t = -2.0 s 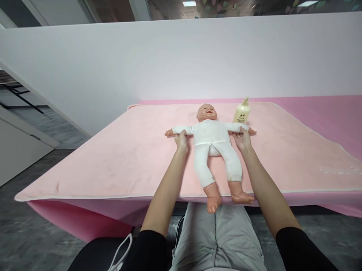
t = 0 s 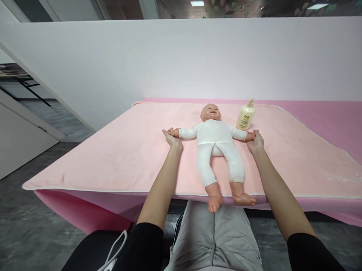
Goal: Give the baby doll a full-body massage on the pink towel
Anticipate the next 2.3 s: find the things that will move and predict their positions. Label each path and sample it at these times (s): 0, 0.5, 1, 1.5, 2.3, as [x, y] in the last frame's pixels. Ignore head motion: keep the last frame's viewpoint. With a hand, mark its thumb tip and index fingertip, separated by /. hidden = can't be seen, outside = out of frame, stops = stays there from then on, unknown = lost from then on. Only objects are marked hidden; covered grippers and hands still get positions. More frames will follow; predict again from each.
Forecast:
left hand: [162, 129]/[171, 129] [175, 126]/[173, 131] [168, 127]/[172, 130] [164, 131]/[171, 129] [173, 125]/[171, 127]
right hand: [256, 129]/[254, 132] [250, 131]/[254, 132] [253, 129]/[253, 133] [265, 128]/[254, 131] [247, 130]/[251, 131]

